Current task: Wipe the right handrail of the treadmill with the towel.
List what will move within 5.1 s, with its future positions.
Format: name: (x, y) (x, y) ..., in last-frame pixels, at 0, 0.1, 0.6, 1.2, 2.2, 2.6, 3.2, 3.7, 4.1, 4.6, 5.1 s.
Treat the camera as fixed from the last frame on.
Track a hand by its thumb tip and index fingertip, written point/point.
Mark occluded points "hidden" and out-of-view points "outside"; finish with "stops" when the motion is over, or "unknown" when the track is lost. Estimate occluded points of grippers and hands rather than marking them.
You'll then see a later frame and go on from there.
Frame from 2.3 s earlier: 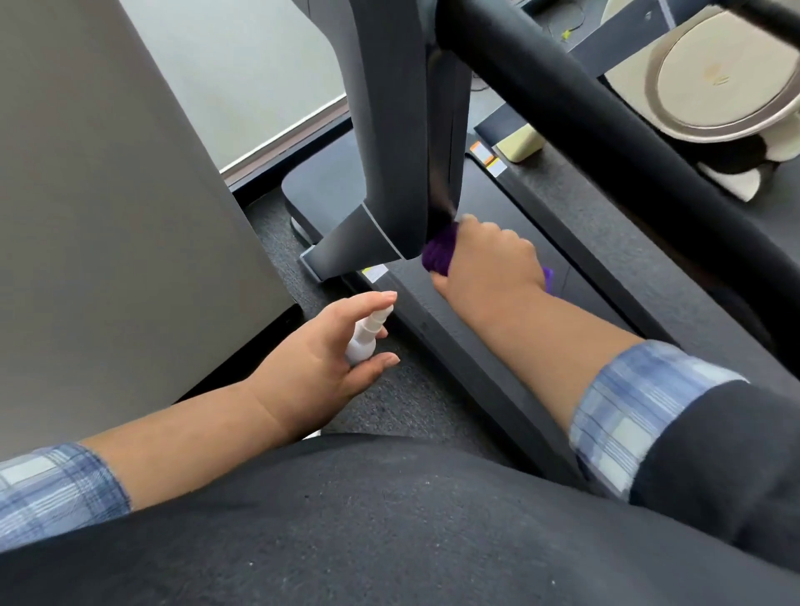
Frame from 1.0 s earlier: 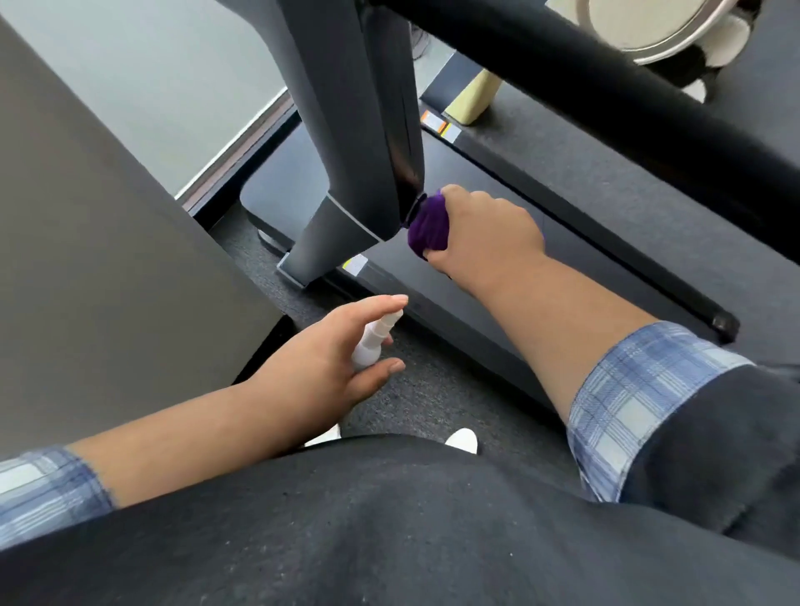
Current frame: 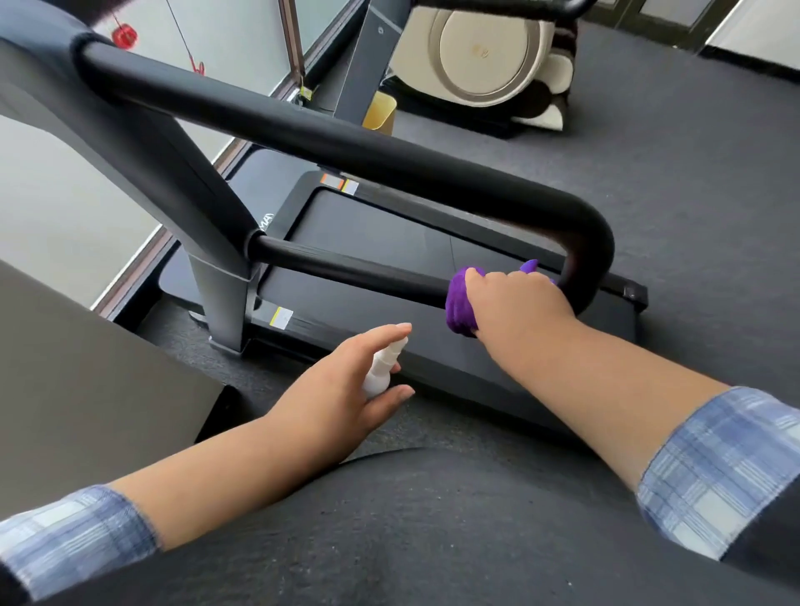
purple towel: (475, 300) (484, 300) (469, 336) (549, 298) (488, 304) (451, 290) (298, 252) (371, 272) (490, 311) (623, 229) (589, 323)
small white spray bottle: (380, 371) (383, 370) (346, 354) (373, 349) (345, 365) (316, 377) (172, 362) (268, 326) (389, 336) (544, 325) (547, 366)
left hand: (408, 393)/(410, 331) (412, 392)/(414, 330) (378, 376)/(376, 314) (402, 378)/(408, 316) (378, 382)/(376, 321) (351, 388)/(338, 330) (218, 376)/(195, 314) (294, 352)/(305, 290) (406, 369)/(436, 308) (552, 349)/(590, 274) (559, 386)/(594, 317)
right hand: (495, 317)/(486, 277) (510, 317)/(498, 287) (480, 357)/(475, 356) (513, 313)/(499, 297) (468, 336)/(455, 269) (403, 305)/(417, 251) (265, 262)/(268, 227) (349, 289)/(322, 239) (467, 345)/(439, 302) (591, 260)/(666, 174) (568, 329)/(594, 272)

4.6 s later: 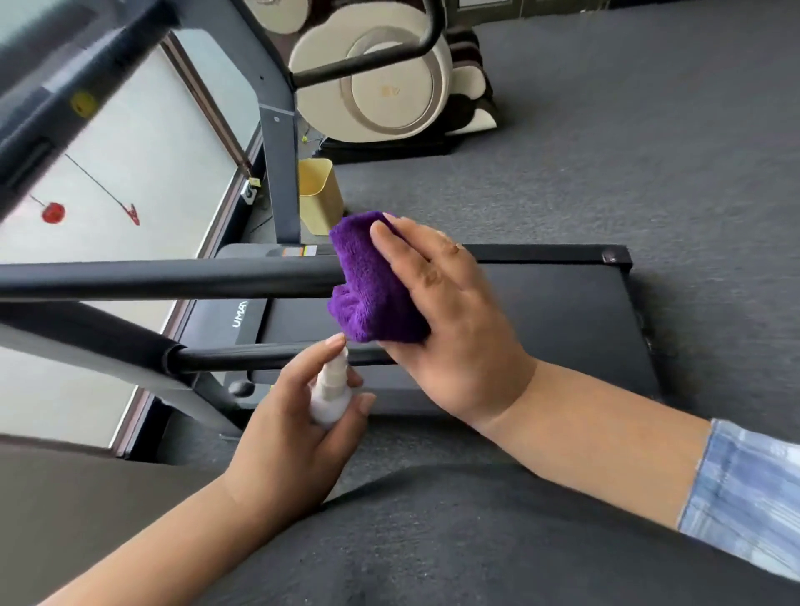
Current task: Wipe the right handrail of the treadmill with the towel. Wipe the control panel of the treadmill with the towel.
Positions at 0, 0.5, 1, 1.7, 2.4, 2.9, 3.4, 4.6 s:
purple towel: (379, 282) (454, 347) (425, 392) (590, 373) (594, 165) (491, 153) (372, 1) outside
small white spray bottle: (330, 394) (350, 428) (260, 506) (519, 405) (524, 192) (427, 222) (349, 85) outside
left hand: (367, 405)/(343, 339) (388, 437)/(373, 372) (308, 527)/(290, 452) (542, 409)/(565, 360) (539, 180)/(520, 131) (439, 212)/(397, 190) (349, 81)/(304, 49) (54, 6)/outside
right hand: (371, 314)/(386, 228) (432, 361)/(445, 297) (411, 379)/(433, 329) (565, 363)/(580, 326) (571, 164)/(569, 126) (472, 153)/(467, 128) outside outside

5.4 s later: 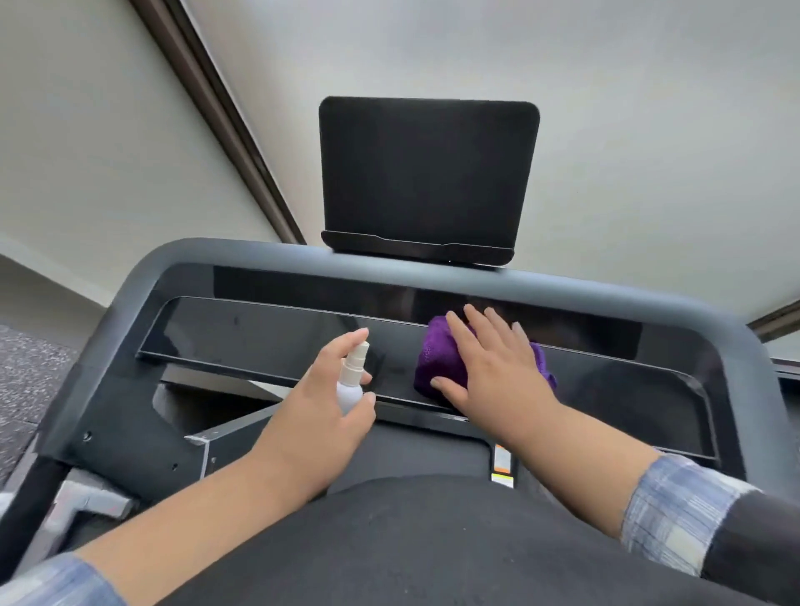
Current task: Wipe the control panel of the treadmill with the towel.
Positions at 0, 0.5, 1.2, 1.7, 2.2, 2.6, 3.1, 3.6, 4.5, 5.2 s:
purple towel: (472, 360) (450, 355) (436, 357) (321, 338) (218, 320) (217, 333) (211, 349) (175, 329) (184, 322) (228, 327)
small white spray bottle: (350, 385) (354, 387) (319, 392) (200, 397) (120, 385) (82, 385) (77, 396) (73, 404) (58, 398) (76, 390)
left hand: (372, 395)/(370, 331) (374, 393)/(372, 332) (341, 397)/(332, 339) (231, 399)/(204, 343) (156, 387)/(119, 335) (118, 387)/(78, 338) (110, 399)/(73, 349) (111, 406)/(69, 357) (102, 399)/(53, 350) (125, 396)/(78, 347)
right hand: (432, 379)/(452, 315) (412, 388)/(430, 332) (389, 388)/(405, 321) (270, 372)/(292, 309) (161, 347)/(199, 294) (171, 372)/(203, 305) (179, 403)/(179, 335) (127, 370)/(152, 309) (139, 340)/(163, 298) (157, 359)/(192, 312)

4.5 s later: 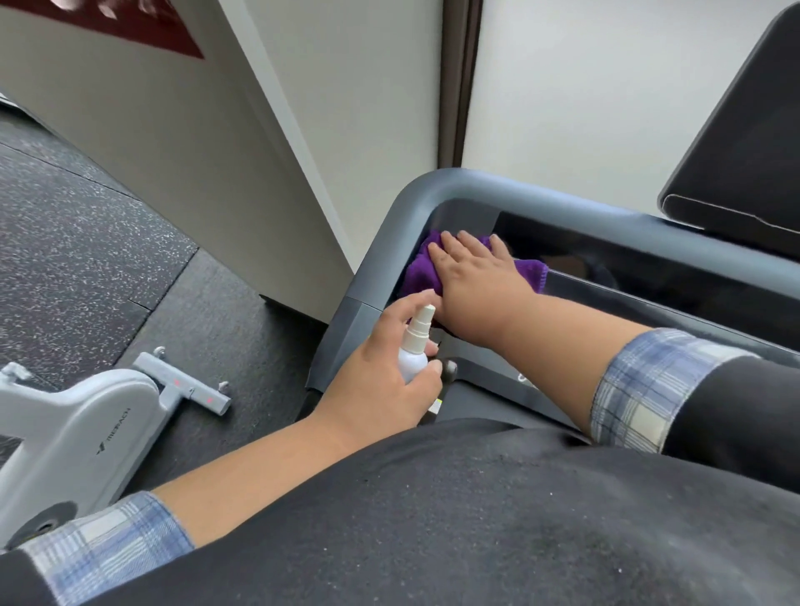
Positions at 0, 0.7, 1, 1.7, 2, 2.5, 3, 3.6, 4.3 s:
purple towel: (465, 272) (515, 290) (620, 330) (751, 375) outside outside outside outside outside
small white spray bottle: (415, 351) (443, 348) (528, 342) (745, 418) outside outside outside outside outside
left hand: (437, 358)/(444, 298) (460, 360)/(484, 302) (540, 354)/(579, 296) (745, 438)/outside outside outside outside outside outside
right hand: (422, 285)/(433, 237) (440, 311)/(467, 261) (548, 324)/(559, 291) (681, 385)/(669, 329) outside outside outside outside outside

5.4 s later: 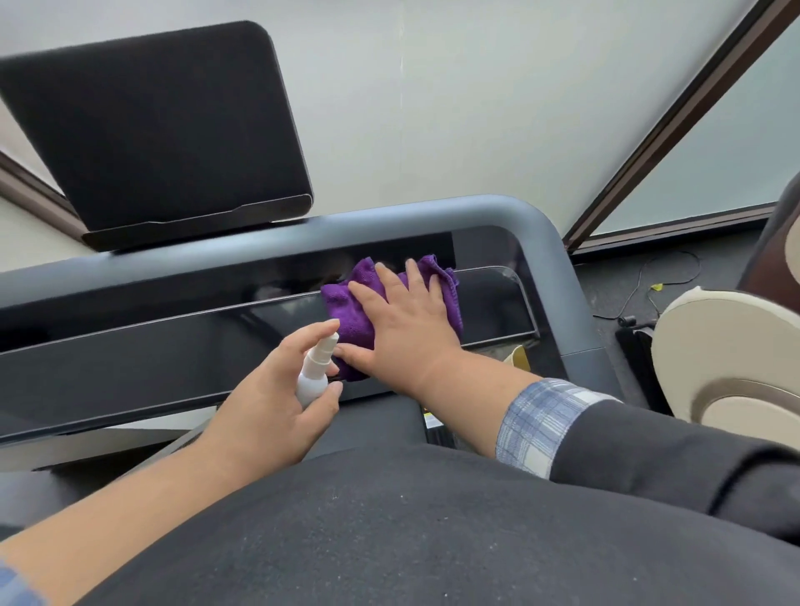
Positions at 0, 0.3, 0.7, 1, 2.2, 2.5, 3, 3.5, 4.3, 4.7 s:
purple towel: (390, 310) (341, 312) (232, 331) (128, 348) (120, 356) (232, 340) (451, 314) (371, 314) (77, 359) outside
small white spray bottle: (314, 376) (249, 384) (85, 429) outside (1, 449) (143, 420) (267, 426) (233, 441) outside outside
left hand: (338, 388)/(346, 329) (282, 391)/(273, 331) (138, 429)/(84, 367) (4, 484)/outside (47, 453)/(5, 394) (180, 429)/(160, 371) (286, 437)/(294, 376) (258, 449)/(253, 385) outside outside
right hand: (334, 345)/(354, 278) (281, 351)/(306, 281) (170, 369)/(201, 297) (63, 392)/(99, 319) (85, 406)/(85, 344) (177, 387)/(212, 321) (410, 323)/(436, 281) (320, 327)/(345, 279) (13, 394)/(53, 340) outside

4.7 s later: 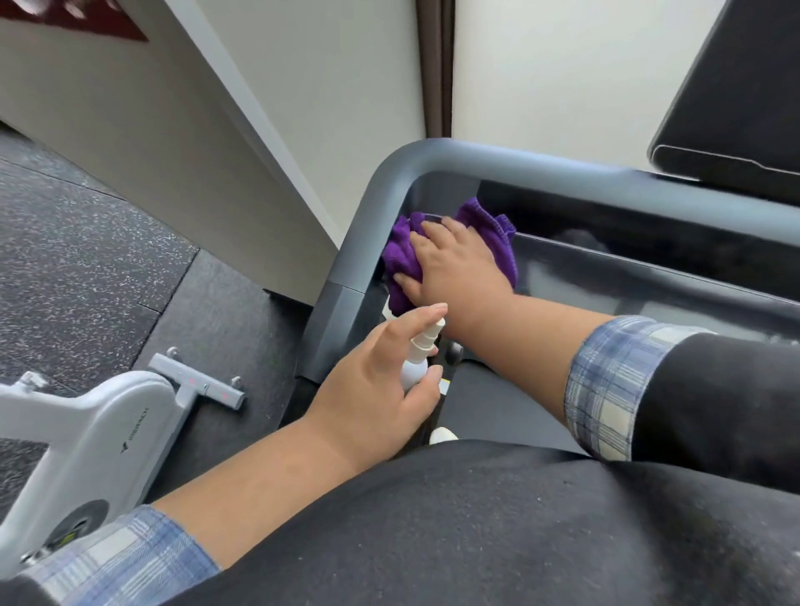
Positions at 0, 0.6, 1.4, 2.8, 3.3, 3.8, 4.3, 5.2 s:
purple towel: (448, 256) (516, 348) (650, 440) outside outside outside outside (711, 315)
small white spray bottle: (418, 360) (430, 250) (532, 263) hidden outside outside outside (629, 384)
left hand: (437, 372)/(443, 309) (442, 261)/(452, 199) (539, 273)/(552, 227) outside outside outside outside (628, 406)/(681, 338)
right hand: (398, 277)/(416, 240) (511, 334)/(516, 353) (665, 436)/(621, 417) outside outside outside outside (634, 336)/(649, 270)

